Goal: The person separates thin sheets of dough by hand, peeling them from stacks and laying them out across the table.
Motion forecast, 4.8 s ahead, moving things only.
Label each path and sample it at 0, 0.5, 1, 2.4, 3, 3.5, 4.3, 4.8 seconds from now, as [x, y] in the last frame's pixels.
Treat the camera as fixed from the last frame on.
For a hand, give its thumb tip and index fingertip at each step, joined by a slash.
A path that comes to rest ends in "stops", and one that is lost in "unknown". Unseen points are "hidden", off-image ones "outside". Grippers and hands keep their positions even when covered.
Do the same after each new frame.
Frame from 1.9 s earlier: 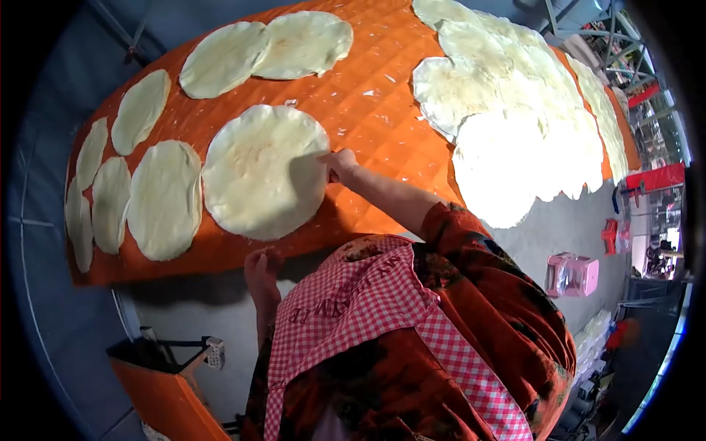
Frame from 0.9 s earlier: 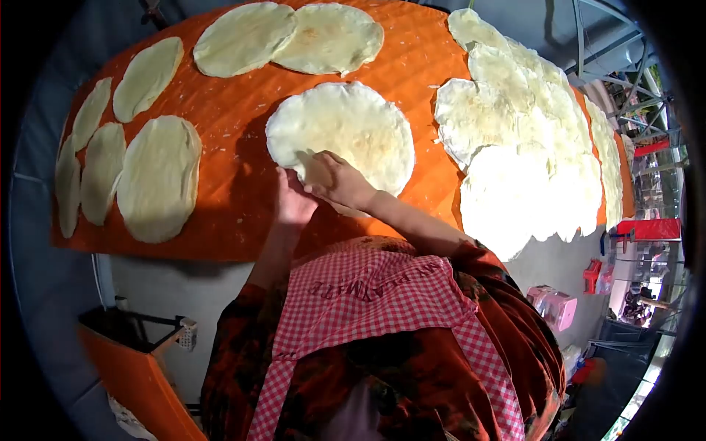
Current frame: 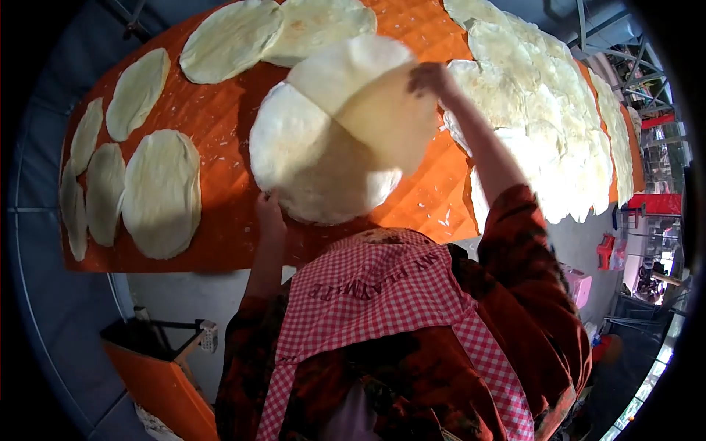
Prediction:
stack of thin dough sheets: [314, 165] [298, 173] [280, 181] [439, 46] stops
stack of thin dough sheets: [322, 24] [322, 24] [322, 24] [322, 24] outside [268, 102] [277, 137] [286, 117]
thin round dough sheet: [370, 101] [402, 115] [432, 129] [417, 132] stops
thin round dough sheet: hidden hidden hidden hidden hidden hidden [286, 83] [431, 11]

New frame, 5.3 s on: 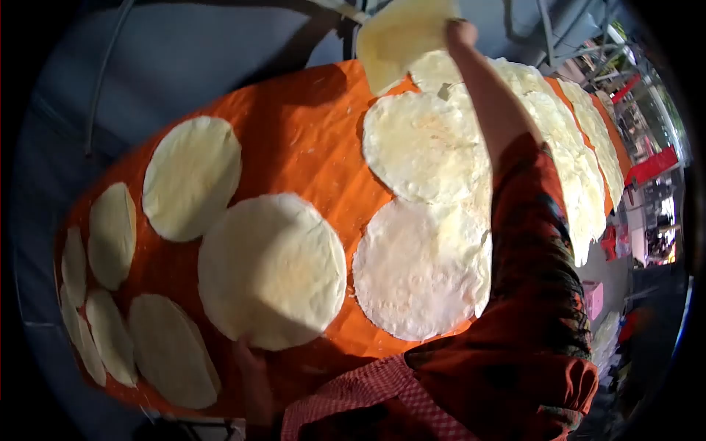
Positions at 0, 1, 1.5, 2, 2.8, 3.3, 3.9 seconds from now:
stack of thin dough sheets: [271, 271] [241, 291] [259, 278] [248, 298] [245, 305] [221, 323] [223, 326]
thin round dough sheet: [403, 39] [292, 106] stops
thin round dough sheet: hidden hidden hidden [342, 191] [407, 163] stops
left hand: [241, 333]/[242, 323] [221, 328]/[228, 311] [223, 323]/[234, 311] [210, 346]/[211, 340] [209, 358]/[214, 344] stops
right hand: [445, 22]/[448, 28] [247, 317]/[252, 310] [232, 312]/[235, 303] [401, 145]/[406, 144] [293, 207]/[288, 196] [228, 351]/[230, 342] [233, 356]/[236, 347]

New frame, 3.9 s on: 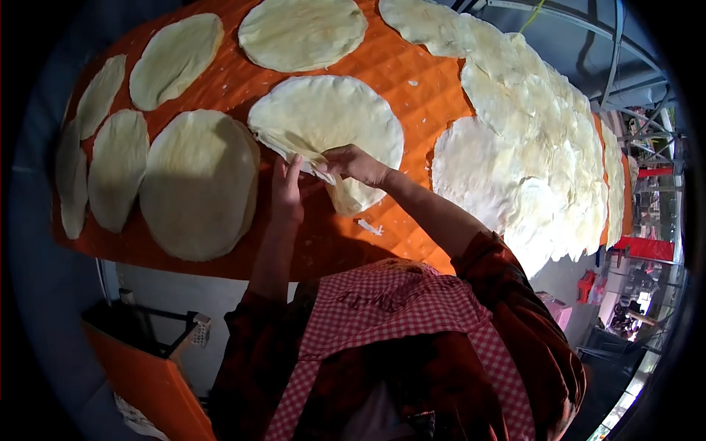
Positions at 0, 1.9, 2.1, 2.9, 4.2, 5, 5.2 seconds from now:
stack of thin dough sheets: [327, 135] [303, 189] [308, 187] [467, 181] [471, 226] stops
stack of thin dough sheets: [302, 32] [302, 32] [302, 32] [302, 32] [302, 32] [274, 11] outside
left hand: [298, 157]/[301, 147] [276, 243]/[269, 228] [278, 238]/[274, 225] [311, 198]/[316, 190] [182, 270]/[182, 267] [174, 188]/[178, 187] [145, 151]/[166, 137]
right hand: [322, 169]/[320, 167] [494, 90]/[494, 87] [490, 97]/[496, 90] [536, 217]/[533, 205] [307, 92]/[308, 90] outside [209, 3]/outside

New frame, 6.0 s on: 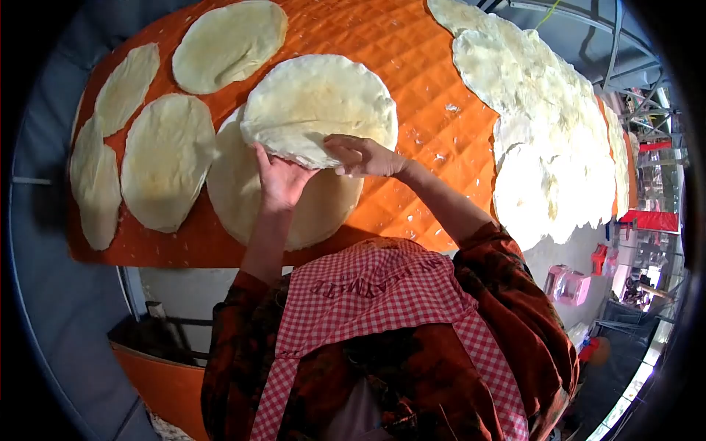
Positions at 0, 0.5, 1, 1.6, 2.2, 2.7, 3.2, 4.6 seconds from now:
stack of thin dough sheets: [320, 112] [325, 110] [325, 113] [297, 137] [300, 136] [300, 136] [300, 136] [259, 181]
left hand: [254, 143]/[291, 127] [317, 155]/[304, 134] [303, 154]/[290, 136] [263, 191]/[272, 176] [288, 196]/[292, 182] [286, 198]/[283, 176] [285, 195]/[282, 176] [219, 213]/[222, 202]
right hand: [339, 173]/[329, 146] [348, 155]/[335, 145] [360, 175]/[351, 136] [311, 192]/[298, 177] [315, 198]/[304, 186] [316, 190]/[310, 181] [315, 193]/[308, 186] [419, 85]/[415, 85]

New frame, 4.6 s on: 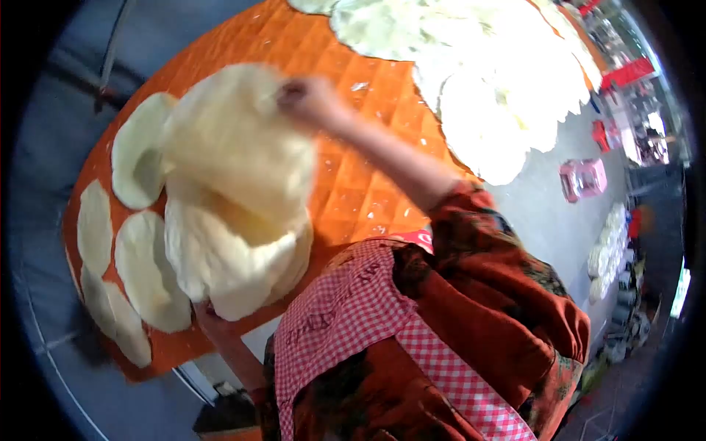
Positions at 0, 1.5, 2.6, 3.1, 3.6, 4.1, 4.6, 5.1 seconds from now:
stack of thin dough sheets: [229, 251] [226, 263] [253, 249] [254, 234] [183, 42] hidden hidden hidden
stack of thin dough sheets: [289, 270] [289, 270] [289, 270] [289, 270] [289, 270] [289, 270] [244, 220] [202, 199]
thin round dough sheet: [240, 149] [419, 181] [419, 181] [419, 181] [419, 181] [419, 181] hidden hidden
thin round dough sheet: hidden hidden [365, 99] [378, 110] stops
left hand: [205, 299]/[205, 288] [217, 291]/[215, 278] [234, 306]/[228, 294] [228, 266]/[225, 255] [222, 285]/[223, 279] [246, 280]/[247, 277] [226, 276]/[227, 269] [165, 298]/[173, 274]
right hand: [281, 105]/[281, 105] [234, 291]/[222, 279] [424, 59]/[423, 60] [257, 289]/[237, 268] outside [284, 120]/[285, 123] [246, 175]/[250, 172] [191, 304]/[178, 280]

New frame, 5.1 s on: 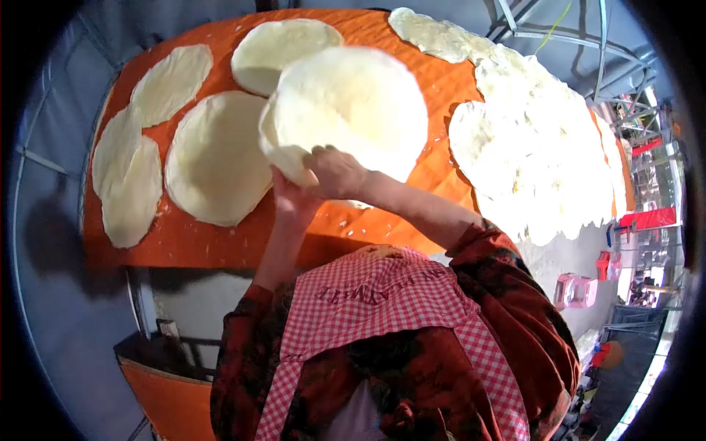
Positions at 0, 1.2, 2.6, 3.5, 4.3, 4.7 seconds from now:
stack of thin dough sheets: [345, 121] [334, 139] [328, 167] [335, 167] [452, 188] [447, 204]
thin round dough sheet: hidden hidden [437, 86] [469, 80] stops
left hand: [274, 167]/[304, 151] [302, 176]/[308, 163] [295, 195]/[286, 187] [304, 197]/[316, 186] [293, 219]/[292, 211] [307, 220]/[302, 218]
right hand: [310, 188]/[308, 159] [330, 194]/[329, 167] [492, 57]/[492, 57] [455, 99]/[455, 83] [523, 188]/[526, 183] [501, 194]/[512, 188]

